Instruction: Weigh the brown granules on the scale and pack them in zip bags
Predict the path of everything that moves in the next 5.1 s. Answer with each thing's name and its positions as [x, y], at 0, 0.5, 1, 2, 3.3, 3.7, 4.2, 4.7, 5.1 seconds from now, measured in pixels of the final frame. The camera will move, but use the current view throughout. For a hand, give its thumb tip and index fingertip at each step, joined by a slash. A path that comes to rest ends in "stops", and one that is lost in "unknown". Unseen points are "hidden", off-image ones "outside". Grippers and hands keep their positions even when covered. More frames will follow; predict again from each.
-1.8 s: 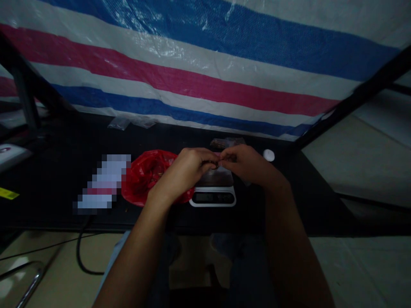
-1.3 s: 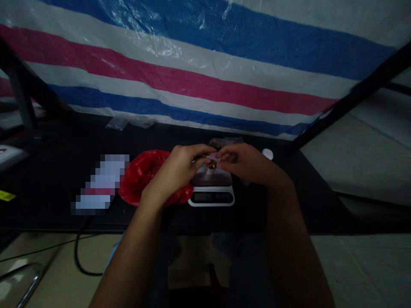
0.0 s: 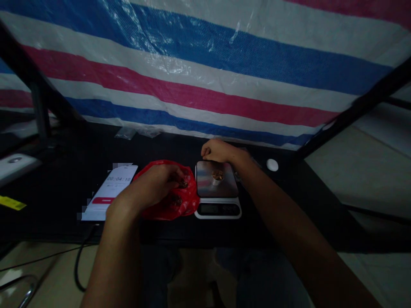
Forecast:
small clear plastic cup: [217, 178] [217, 178] [217, 178] [217, 178] [224, 174] [220, 171] [212, 168] [205, 160] [217, 175]
small clear zip bag: hidden hidden hidden [231, 153] [201, 179] [200, 177] [199, 174] [193, 171] [190, 160]
left hand: [176, 183]/[186, 183] [183, 175]/[189, 178] [188, 177]/[194, 179] [182, 164]/[183, 161] [204, 189]/[203, 179] [207, 186]/[202, 178] [208, 183]/[202, 176] [205, 178]/[200, 173] [208, 164]/[194, 155]
right hand: [208, 158]/[201, 160] [214, 154]/[212, 153] [217, 172]/[217, 171] [233, 151]/[234, 141] [219, 184]/[216, 173] [216, 180]/[212, 169] [210, 177]/[200, 162] [207, 168]/[202, 148] [217, 183]/[212, 171]

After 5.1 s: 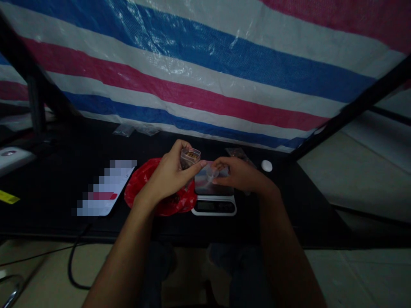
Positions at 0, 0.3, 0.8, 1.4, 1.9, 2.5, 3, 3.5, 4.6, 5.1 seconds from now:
red plastic bag of granules: [159, 187] [159, 187] [159, 187] [159, 187] [159, 187] [159, 187] [159, 187] [159, 187] [150, 181] [155, 183]
small clear zip bag: [189, 158] [193, 156] [200, 160] [200, 164] [197, 165] [199, 167] [196, 167] [213, 149] [238, 168] [238, 168]
left hand: [206, 162]/[193, 154] [210, 165]/[195, 148] [213, 176]/[198, 139] [200, 158]/[203, 155] [196, 150]/[192, 153] [203, 155]/[199, 156] [197, 155]/[195, 158] [174, 147]/[170, 140] [144, 153]/[145, 156] unknown
right hand: [214, 181]/[210, 169] [208, 166]/[207, 159] [210, 159]/[209, 163] [210, 160]/[209, 163] [209, 159]/[209, 162] [205, 158]/[205, 162] [203, 158]/[204, 163] [224, 142]/[225, 145] [185, 173]/[183, 171] [187, 162]/[179, 161]

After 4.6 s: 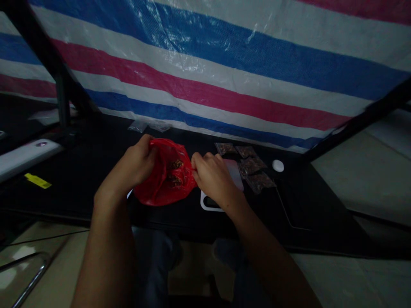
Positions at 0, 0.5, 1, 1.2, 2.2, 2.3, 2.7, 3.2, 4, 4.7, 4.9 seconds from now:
red plastic bag of granules: [165, 174] [170, 175] [174, 176] [174, 174] [173, 175] [171, 174] [172, 175] [174, 177] [179, 178] [186, 179] [186, 179]
small clear zip bag: [250, 165] [250, 165] [250, 165] [250, 165] [250, 165] [250, 165] [250, 165] [250, 165] [250, 165] [249, 167] [256, 158]
right hand: [195, 168]/[194, 166] [199, 157]/[191, 157] [199, 159]/[182, 152] [195, 157]/[181, 153] [196, 157]/[180, 157] [194, 157]/[181, 158] [191, 158]/[178, 159] [195, 157]/[183, 158] [198, 156]/[189, 158] [250, 171]/[243, 164] [254, 162]/[249, 155]

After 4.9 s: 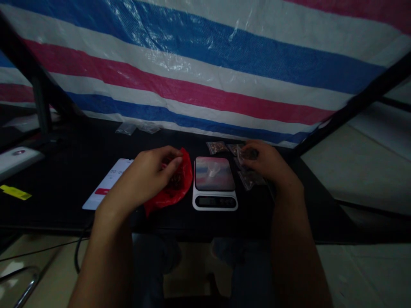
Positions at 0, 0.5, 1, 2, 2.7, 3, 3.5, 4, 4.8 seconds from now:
small clear zip bag: [245, 156] [209, 161] [205, 163] [201, 167] [197, 164] [186, 156] [164, 170] [166, 176] [163, 175]
left hand: [185, 159]/[185, 162] [204, 162]/[199, 171] [201, 165]/[193, 173] [199, 170]/[195, 177] [207, 179]/[204, 153] [199, 161]/[195, 148] [174, 178]/[165, 161] [165, 182]/[170, 170] [164, 178]/[174, 161]
right hand: [244, 159]/[239, 153] [206, 166]/[205, 160] [204, 170]/[204, 161] [202, 167]/[203, 174] [207, 159]/[206, 166] [200, 155]/[198, 163] [184, 167]/[180, 171] [174, 183]/[166, 171] [171, 180]/[167, 176]

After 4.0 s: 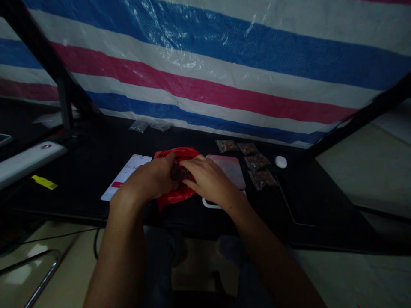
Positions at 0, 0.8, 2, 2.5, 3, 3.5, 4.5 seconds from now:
small clear zip bag: [178, 172] [176, 171] [174, 163] [175, 161] [176, 162] [176, 162] [186, 131]
left hand: [176, 178]/[180, 167] [175, 175]/[185, 158] [179, 169]/[181, 147] [181, 165]/[183, 144] [182, 163]/[187, 147] [183, 163]/[187, 148] [187, 134]/[175, 111]
right hand: [184, 180]/[177, 167] [182, 176]/[178, 172] [176, 179]/[177, 154] [176, 177]/[180, 155] [174, 177]/[181, 154] [173, 177]/[179, 153] [260, 177]/[250, 167]

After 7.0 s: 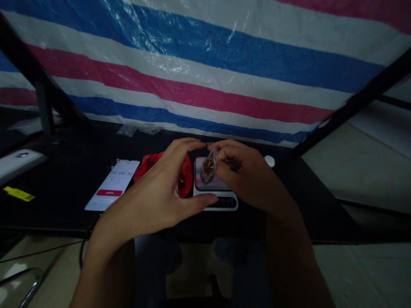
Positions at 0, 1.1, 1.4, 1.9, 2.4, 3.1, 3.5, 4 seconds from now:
small clear zip bag: [209, 168] [167, 163] [155, 161] [159, 162] [158, 162] [165, 164] [163, 164] [162, 145]
left hand: [213, 190]/[208, 153] [163, 176]/[164, 156] [153, 169]/[151, 147] [166, 165]/[160, 140] [169, 161]/[163, 137] [173, 164]/[168, 137] [172, 164]/[169, 138] [166, 137]/[156, 124]
right hand: [216, 166]/[219, 175] [195, 164]/[192, 171] [194, 162]/[191, 166] [196, 163]/[194, 165] [197, 163]/[195, 165] [162, 182]/[166, 145] [160, 190]/[165, 144] [227, 147]/[227, 137]

